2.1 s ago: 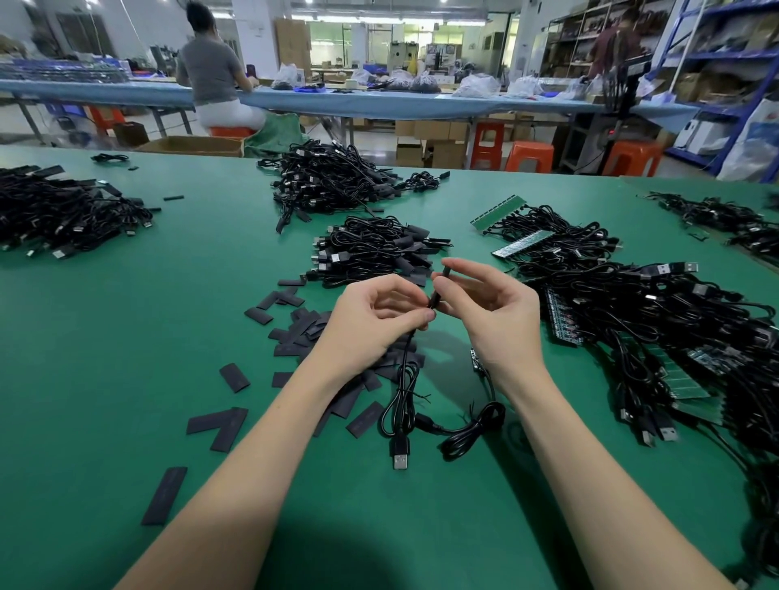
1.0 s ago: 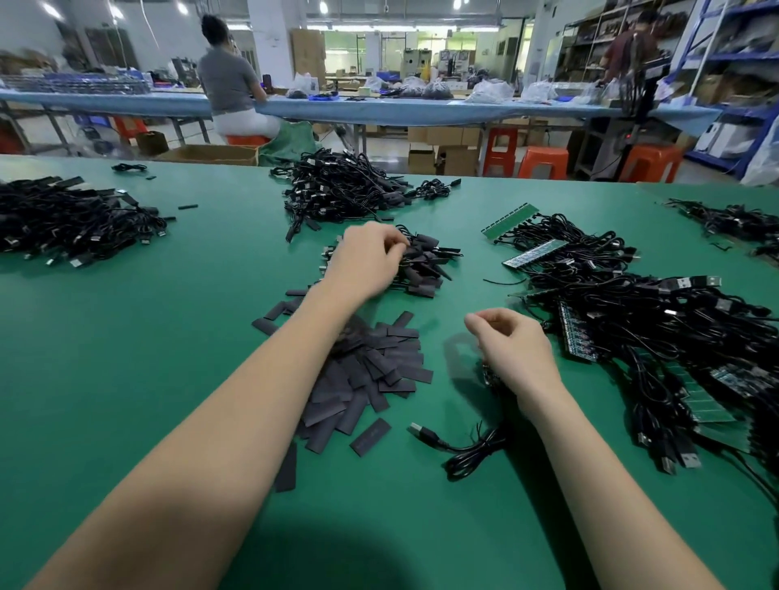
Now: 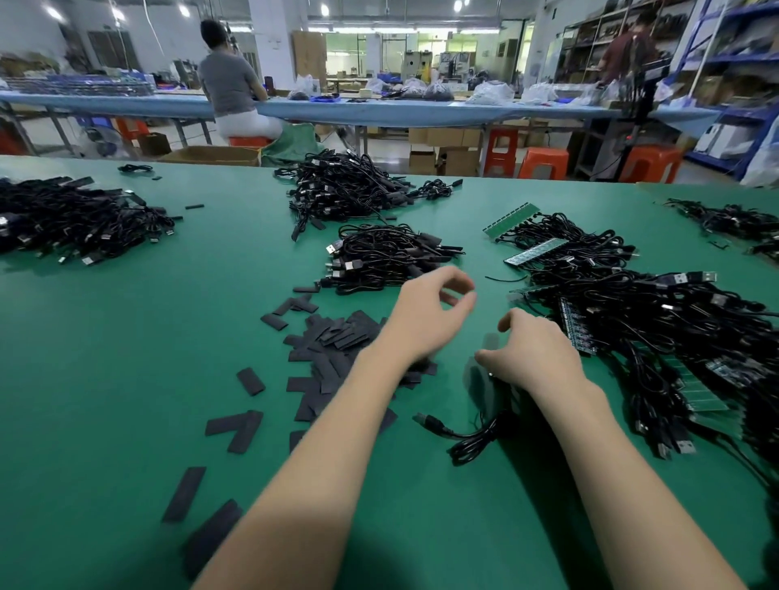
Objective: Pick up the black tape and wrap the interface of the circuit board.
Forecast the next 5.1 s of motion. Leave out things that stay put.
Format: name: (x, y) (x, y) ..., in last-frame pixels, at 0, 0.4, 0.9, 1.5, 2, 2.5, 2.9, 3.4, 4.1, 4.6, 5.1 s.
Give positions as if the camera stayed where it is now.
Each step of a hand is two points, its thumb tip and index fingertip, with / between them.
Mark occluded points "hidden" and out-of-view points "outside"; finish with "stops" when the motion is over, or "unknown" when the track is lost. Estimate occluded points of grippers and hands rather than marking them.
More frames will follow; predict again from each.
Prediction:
coiled black USB cable with small circuit board: (480, 439) (480, 439) (476, 454) (467, 443) (465, 439) (472, 431) (481, 440) (470, 425) (466, 430) stops
coiled black USB cable with small circuit board: hidden (534, 421) (528, 431) (518, 435) (516, 432) (524, 418) (536, 411) (523, 404) (485, 394) (461, 390) (460, 392)
left hand: (470, 297)/(472, 294) (456, 312)/(462, 317) (455, 328)/(458, 332) (454, 313)/(453, 312) (459, 312)/(467, 310) (467, 326)/(462, 329) (472, 327)/(468, 333) (481, 395)/(466, 367) (471, 303)/(490, 320) (444, 308)/(446, 310) (434, 312)/(434, 309)
right hand: (479, 353)/(503, 332) (470, 369)/(478, 341) (460, 382)/(466, 356) (457, 324)/(452, 317) (467, 318)/(461, 318) (491, 304)/(488, 297) (492, 302)/(487, 288) (486, 310)/(494, 302) (470, 279)/(477, 272) (427, 350)/(431, 353) (428, 366)/(441, 361)

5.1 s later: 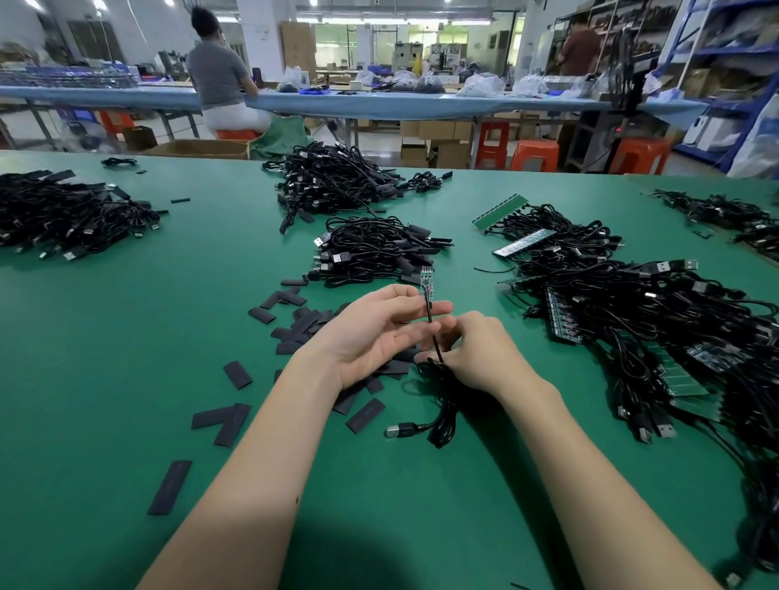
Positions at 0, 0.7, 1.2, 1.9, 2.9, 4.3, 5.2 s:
flat black tape sleeve: (411, 355) (449, 303) (466, 277) (476, 274) (466, 293) (464, 290) (456, 286)
left hand: (421, 302)/(420, 299) (431, 300)/(428, 303) (435, 296)/(439, 299) (439, 307)/(448, 310) (443, 309)/(447, 308) (453, 310)/(452, 300) (443, 307)/(437, 302)
right hand: (416, 356)/(429, 351) (463, 302)/(461, 294) (462, 280)/(461, 266) (470, 277)/(470, 267) (464, 304)/(456, 287) (465, 288)/(453, 285) (456, 277)/(452, 260)

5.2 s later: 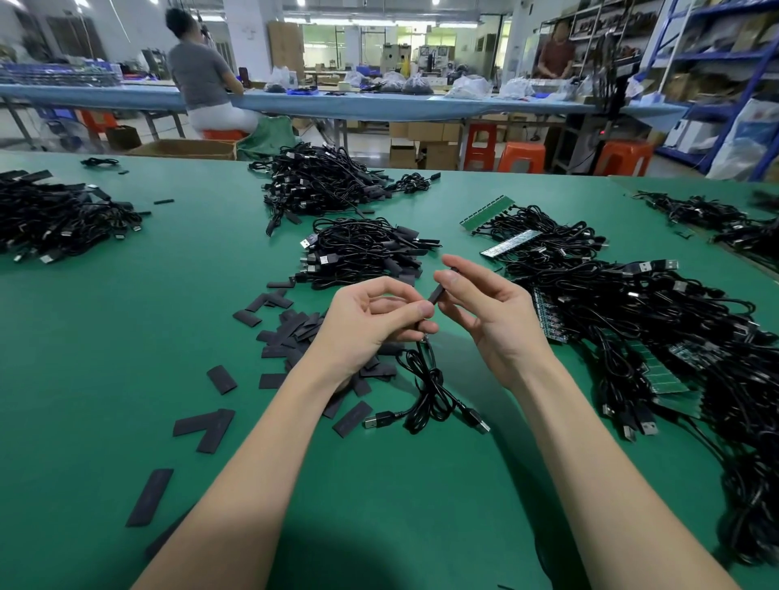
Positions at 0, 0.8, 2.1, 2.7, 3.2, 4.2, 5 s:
coiled black USB cable with small circuit board: (422, 406) (422, 406) (422, 406) (417, 378) (411, 381) (387, 389) (319, 386)
coiled black USB cable with small circuit board: (428, 377) (428, 375) (419, 298) (369, 219) (366, 236) (352, 239) (352, 239)
flat black tape sleeve: (442, 287) (435, 287) (487, 255) hidden hidden hidden hidden
left hand: (430, 309)/(424, 303) (431, 304)/(425, 300) (435, 291)/(422, 281) (369, 213)/(372, 196) (367, 245)/(361, 223) (401, 302)/(398, 302) (375, 286)/(376, 287)
right hand: (442, 279)/(438, 262) (439, 277)/(435, 263) (505, 266)/(497, 269) (436, 313)/(429, 328) (435, 319)/(428, 333) (420, 313)/(422, 306) (404, 357)/(408, 355)

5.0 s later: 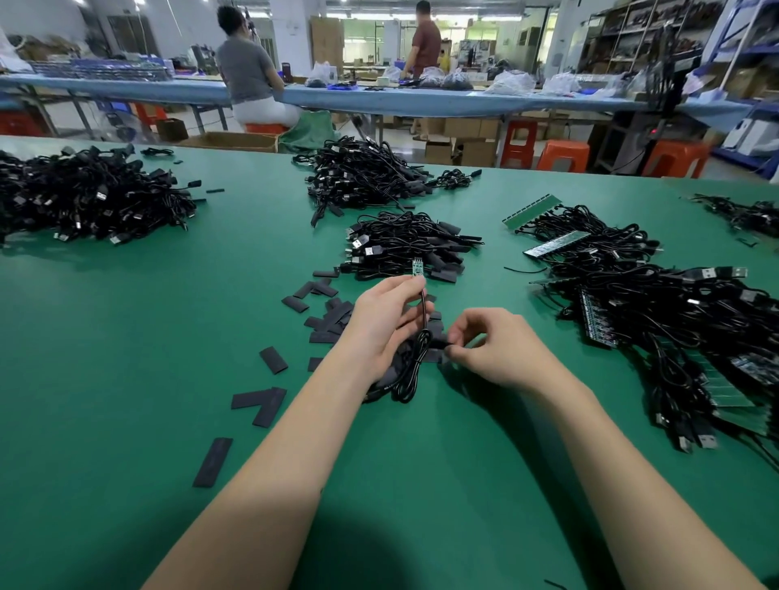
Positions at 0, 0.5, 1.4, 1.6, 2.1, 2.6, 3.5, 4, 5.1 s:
coiled black USB cable with small circuit board: (411, 362) (411, 377) (396, 376) (384, 383) (383, 380) (382, 380) (404, 369) (408, 366) (411, 361)
flat black tape sleeve: (439, 344) (460, 301) (496, 282) (498, 296) (490, 298) (489, 295) (487, 298) (486, 298) (473, 286)
left hand: (423, 279)/(424, 280) (450, 300)/(450, 295) (458, 310)/(457, 306) (452, 321)/(451, 323) (454, 319)/(457, 319) (453, 320)/(458, 322) (461, 317)/(456, 314) (466, 315)/(460, 310) (462, 307)/(455, 301)
right hand: (448, 351)/(453, 349) (453, 321)/(469, 311) (486, 293)/(484, 276) (490, 307)/(483, 288) (481, 312)/(477, 289) (476, 311)/(475, 286) (487, 303)/(494, 291) (483, 300)/(486, 290) (475, 283)/(472, 261)

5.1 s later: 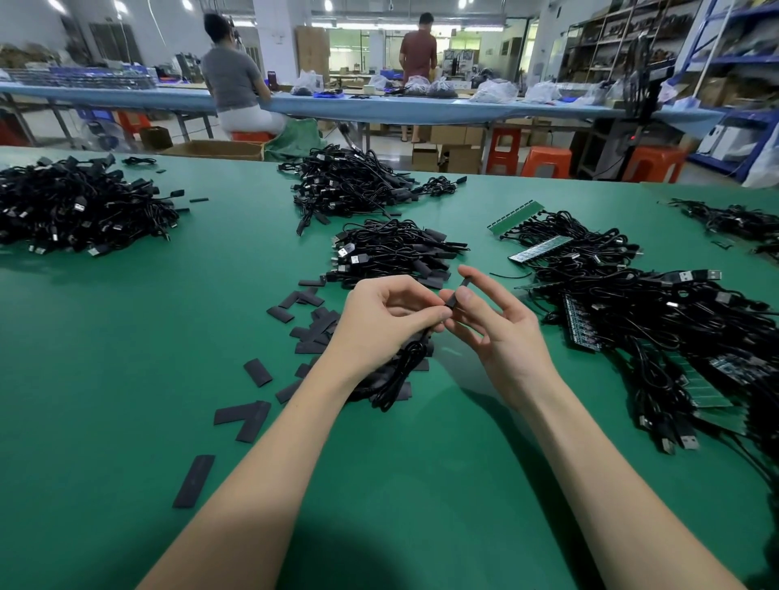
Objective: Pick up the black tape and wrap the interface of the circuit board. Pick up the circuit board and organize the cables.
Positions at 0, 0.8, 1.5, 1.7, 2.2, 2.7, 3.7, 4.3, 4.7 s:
coiled black USB cable with small circuit board: (397, 371) (437, 326) (401, 221) (384, 229) (392, 236) (392, 236) hidden hidden hidden
flat black tape sleeve: (458, 293) (505, 291) (435, 215) hidden hidden hidden hidden hidden hidden
green circuit board panel with attached black cables: (590, 324) (590, 324) (590, 324) (590, 324) (590, 324) (590, 324) (593, 325) (611, 294) (612, 283)
left hand: (447, 315)/(440, 308) (448, 323)/(442, 310) (403, 212)/(406, 200) (374, 220)/(382, 213) (477, 238)/(463, 245) (508, 299)/(493, 331) (586, 322)/(577, 324) (593, 291)/(588, 292) (594, 255)/(595, 284)
right hand: (459, 291)/(456, 268) (516, 279)/(518, 273) (489, 305)/(487, 301) (490, 307)/(484, 306) (497, 311)/(490, 306) (502, 311)/(491, 313) (614, 320)/(619, 295) (635, 319)/(633, 284) (614, 290)/(614, 274)

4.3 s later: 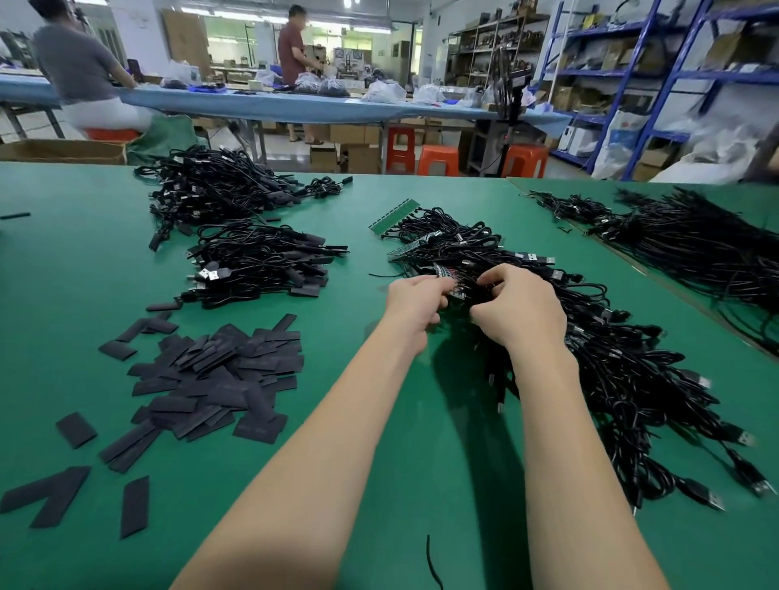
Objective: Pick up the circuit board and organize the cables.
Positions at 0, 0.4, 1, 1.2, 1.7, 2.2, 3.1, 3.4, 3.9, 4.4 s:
green circuit board panel with attached black cables: (463, 286) (461, 276) (489, 242) (500, 234) (506, 213) (491, 257) (518, 208) (507, 192) (490, 193) (513, 169)
left hand: (451, 284)/(448, 285) (445, 251)/(453, 277) (441, 277)/(442, 249) (444, 270)/(442, 246) (441, 273)/(444, 258) (441, 265)/(447, 262) (453, 277)/(459, 248) (435, 269)/(445, 267) (435, 269)/(456, 278) (434, 256)/(455, 255)
right hand: (484, 307)/(482, 275) (465, 282)/(465, 267) (511, 228)/(515, 215) (522, 213)/(526, 196) (527, 185)/(523, 166) (491, 243)/(513, 261) (536, 178)/(527, 208) (529, 158)/(515, 181) (501, 164)/(490, 196) (529, 136)/(515, 151)

